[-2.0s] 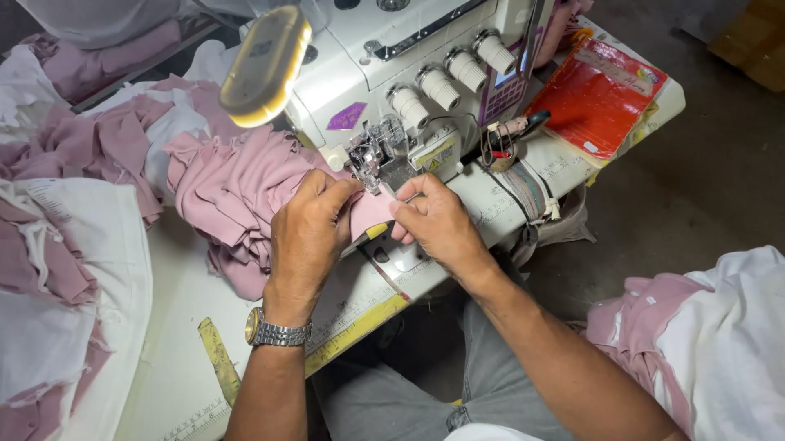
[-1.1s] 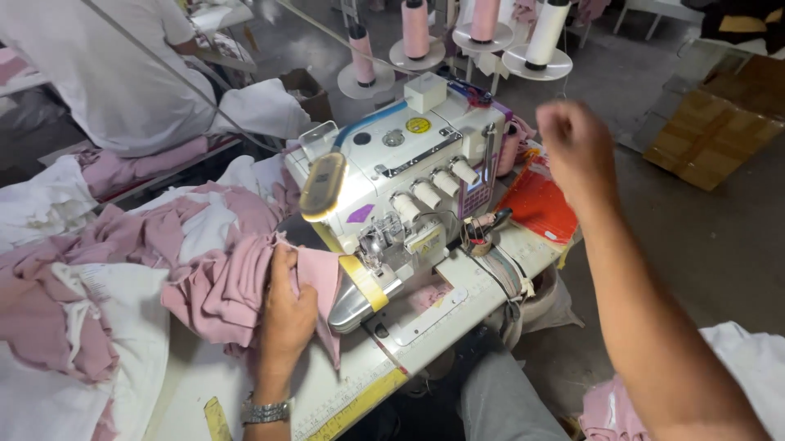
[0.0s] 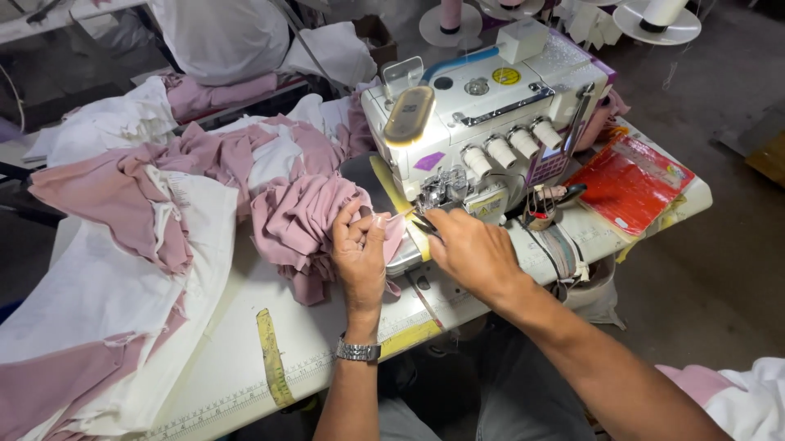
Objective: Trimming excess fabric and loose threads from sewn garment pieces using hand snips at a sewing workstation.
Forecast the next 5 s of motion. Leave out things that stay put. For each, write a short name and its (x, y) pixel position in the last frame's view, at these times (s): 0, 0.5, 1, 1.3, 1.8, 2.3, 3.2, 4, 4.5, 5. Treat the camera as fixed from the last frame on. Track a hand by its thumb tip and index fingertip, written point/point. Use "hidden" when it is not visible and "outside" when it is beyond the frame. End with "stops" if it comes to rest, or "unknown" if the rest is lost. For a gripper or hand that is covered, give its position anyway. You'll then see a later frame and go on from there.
black thread snips: (424, 224) (460, 252) (403, 375) (398, 370) (394, 356) (402, 351) (406, 321) (402, 312) (365, 349) (366, 350)
heap of chained pink fabric pieces: (309, 227) (307, 228) (302, 229) (306, 232) (306, 234) (303, 233) (303, 235) (298, 237) (295, 242) (286, 252)
bunch of pink fabric pieces: hidden hidden (384, 387) (391, 382) (372, 390) (376, 367) (345, 378) (349, 364) (348, 386) (330, 418)
left hand: (381, 219)/(356, 199) (368, 290)/(358, 263) (381, 396)/(359, 343) (392, 386)/(376, 343) (368, 401)/(368, 386) (374, 369)/(373, 351) (348, 372)/(348, 352) (369, 355)/(355, 343) (357, 381)/(343, 355) (342, 407)/(341, 384)
right hand: (428, 239)/(426, 222) (456, 266)/(463, 246) (411, 382)/(400, 374) (400, 379)/(396, 370) (400, 369)/(396, 352) (404, 362)/(398, 354) (403, 329)/(403, 318) (401, 322)/(399, 312) (368, 357)/(368, 347) (372, 358)/(376, 344)

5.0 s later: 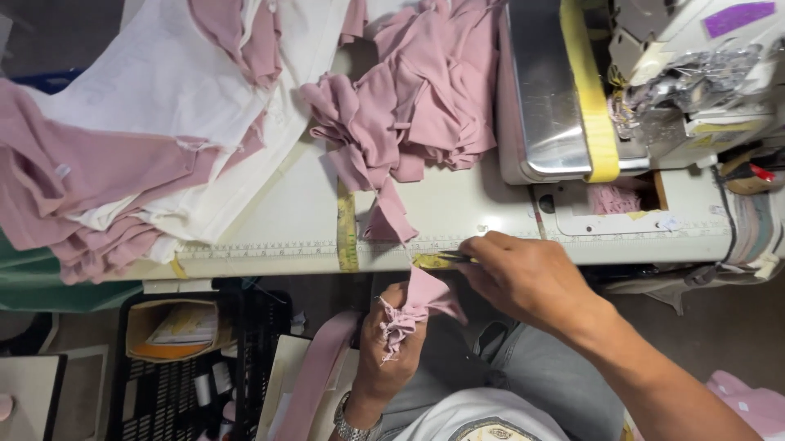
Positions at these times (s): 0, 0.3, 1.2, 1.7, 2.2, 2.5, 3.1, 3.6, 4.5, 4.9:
black thread snips: (460, 257) (412, 274) (385, 275) (369, 263) (399, 261) (359, 218) (438, 211) (384, 288) (412, 206) (411, 226)
heap of chained pink fabric pieces: (411, 104) (414, 107) (413, 119) (408, 115) (413, 120) (421, 108) (436, 103) (436, 105) (440, 92) (442, 91)
bunch of pink fabric pieces: (407, 316) (380, 315) (326, 302) (324, 336) (320, 314) (332, 335) (278, 331) (339, 309) (363, 274) (349, 273)
left hand: (424, 310)/(427, 286) (412, 310)/(394, 283) (383, 279)/(372, 258) (371, 321)/(367, 305) (371, 293)/(366, 284) (353, 315)/(357, 303) (317, 308)/(311, 305) (381, 314)/(361, 272) (409, 264)/(396, 237) (400, 245)/(389, 210)
right hand: (465, 270)/(474, 255) (414, 287)/(419, 268) (395, 285)/(390, 277) (374, 274)/(385, 258) (405, 274)/(403, 258) (363, 229)/(351, 188) (437, 230)/(431, 199) (387, 302)/(396, 285) (415, 218)/(422, 202) (416, 233)/(415, 221)

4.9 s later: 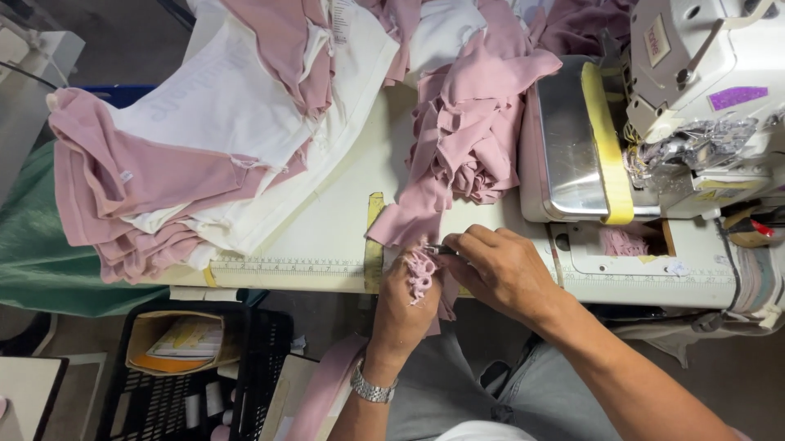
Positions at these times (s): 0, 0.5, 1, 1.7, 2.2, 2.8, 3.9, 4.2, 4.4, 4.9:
black thread snips: (442, 250) (456, 222) (518, 244) (524, 244) (514, 301) (410, 346) (438, 339) (416, 259) (371, 224) (414, 293)
heap of chained pink fabric pieces: (472, 132) (465, 141) (467, 136) (468, 136) (445, 162) (450, 164) (448, 167) (450, 161) (454, 150) (447, 156)
bunch of pink fabric pieces: (421, 274) (434, 281) (411, 349) (436, 368) stops
bunch of pink fabric pieces: hidden hidden hidden hidden (381, 299) (368, 366) (406, 345) (385, 365) (343, 419) (313, 363)
left hand: (431, 266)/(424, 233) (434, 285)/(436, 271) (411, 367)/(415, 334) (449, 190)/(424, 176) (368, 298)/(367, 299) (375, 375)/(369, 348) (385, 349)/(413, 329) (369, 379)/(377, 372) (300, 414)/(312, 410) (291, 373)/(289, 362)
right hand: (446, 256)/(446, 245) (459, 232)/(467, 223) (514, 251)/(522, 237) (516, 250)/(524, 236) (517, 321)/(520, 299) (411, 361)/(416, 346) (447, 345)/(449, 338) (407, 271)/(407, 243) (381, 232)/(370, 212) (426, 308)/(413, 276)

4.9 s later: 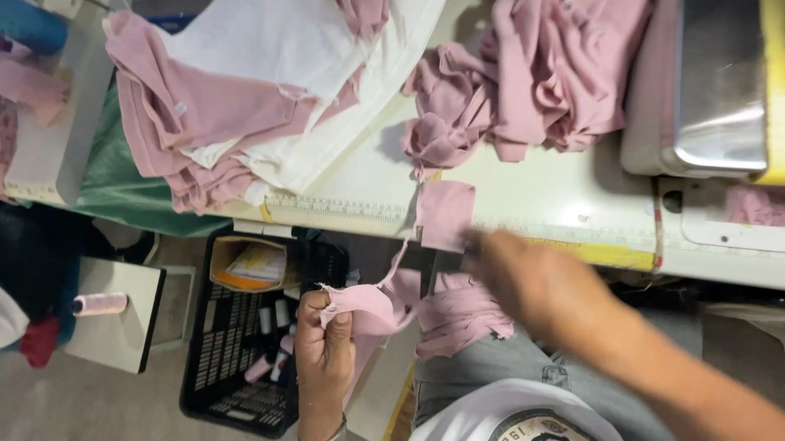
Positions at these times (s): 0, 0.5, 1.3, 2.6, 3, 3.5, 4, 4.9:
black thread snips: (471, 249) (433, 304) (450, 280) (518, 255) (483, 273) (452, 218) (469, 122) (423, 303)
heap of chained pink fabric pieces: (527, 86) (531, 96) (528, 90) (536, 83) (553, 79) (550, 78) (549, 74) (554, 94)
bunch of pink fabric pieces: (362, 307) (415, 334) (417, 293) (424, 286) (440, 302) (429, 314) (349, 309) (387, 323)
left hand: (340, 316)/(339, 304) (411, 347)/(400, 317) (435, 301)/(428, 273) (428, 289)/(436, 274) (437, 309)/(444, 283) (444, 314)/(442, 298) (356, 338)/(372, 321) (417, 338)/(417, 318)
right hand: (483, 266)/(472, 230) (436, 321)/(444, 306) (449, 291)/(463, 278) (513, 269)/(525, 257) (475, 283)/(489, 271) (450, 229)/(451, 219) (462, 133)/(475, 107) (429, 316)/(436, 300)

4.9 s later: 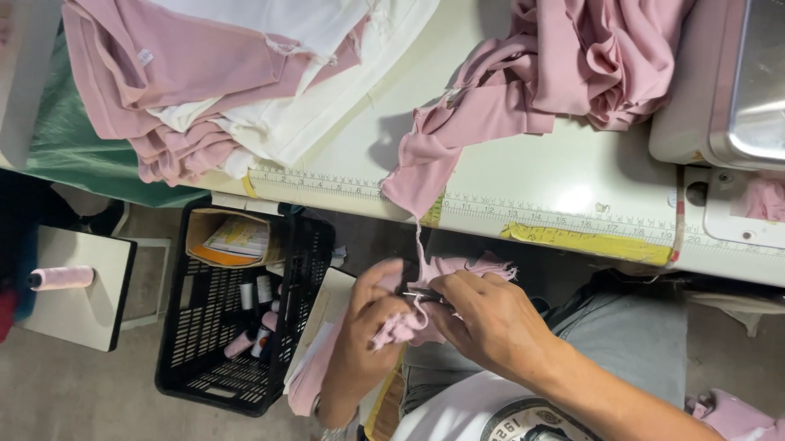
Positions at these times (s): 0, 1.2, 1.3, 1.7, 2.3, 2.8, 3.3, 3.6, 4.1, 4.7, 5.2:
black thread snips: (424, 294) (458, 182) (450, 177) (487, 277) (442, 273) (511, 244) (479, 245) (521, 204) (491, 226) (571, 122) (472, 256)
heap of chained pink fabric pieces: (583, 67) (589, 37) (588, 37) (591, 38) (601, 47) (600, 40) (592, 53) (587, 61) (574, 61) (578, 67) (578, 83)
bunch of pink fabric pieces: (397, 328) (460, 307) (459, 314) (494, 345) stops
bunch of pink fabric pieces: hidden hidden hidden (450, 248) (409, 311) (440, 260) (467, 245) (445, 250) (479, 239) (415, 283) (430, 305)
left hand: (415, 329)/(416, 308) (512, 352)/(505, 291) (517, 343)/(501, 286) (436, 258)/(448, 260) (423, 317)/(418, 309) (444, 266)/(445, 249) (479, 247)/(474, 213) (453, 248)/(455, 245) (485, 228)/(504, 189) (403, 274)/(407, 262) (438, 308)/(444, 292)
right hand: (430, 308)/(438, 291) (463, 194)/(463, 162) (459, 193)/(460, 166) (473, 292)/(479, 281) (442, 292)/(457, 274) (511, 263)/(516, 258) (484, 259)/(497, 254) (522, 220)/(535, 208) (506, 241)/(501, 228) (550, 140)/(565, 110) (477, 275)/(484, 253)

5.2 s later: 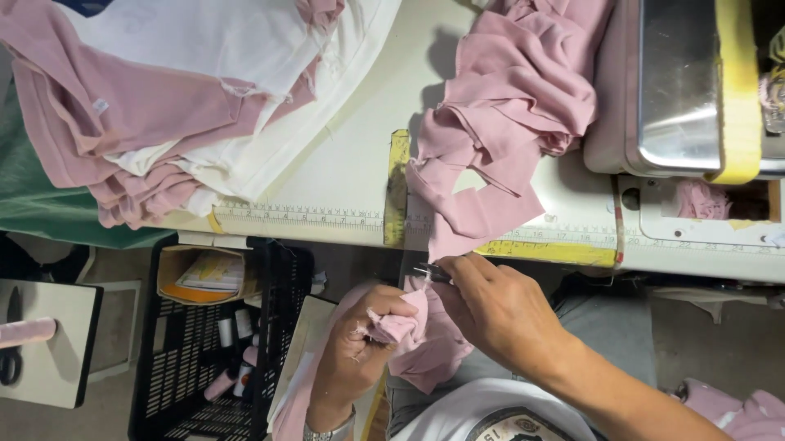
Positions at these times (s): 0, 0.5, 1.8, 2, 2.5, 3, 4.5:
black thread snips: (435, 273) (496, 232) (472, 308) (501, 277) (482, 143) (430, 285) (468, 233)
heap of chained pink fabric pieces: (509, 110) (509, 103) (526, 91) (527, 93) (523, 78) (524, 93) (520, 92)
bunch of pink fabric pieces: (397, 325) (434, 278) (441, 305) (458, 293) (353, 310) (369, 317) (403, 315)
left hand: (405, 327)/(410, 311) (457, 273)/(451, 259) (448, 309)/(463, 265) (450, 297)/(472, 272) (358, 297)/(355, 283) (382, 302)/(392, 300) (414, 330)/(408, 320)
right hand: (442, 291)/(446, 269) (486, 257)/(490, 236) (470, 322)/(480, 308) (497, 290)/(506, 283) (479, 153)/(492, 124) (435, 300)/(447, 287) (469, 240)/(482, 238)

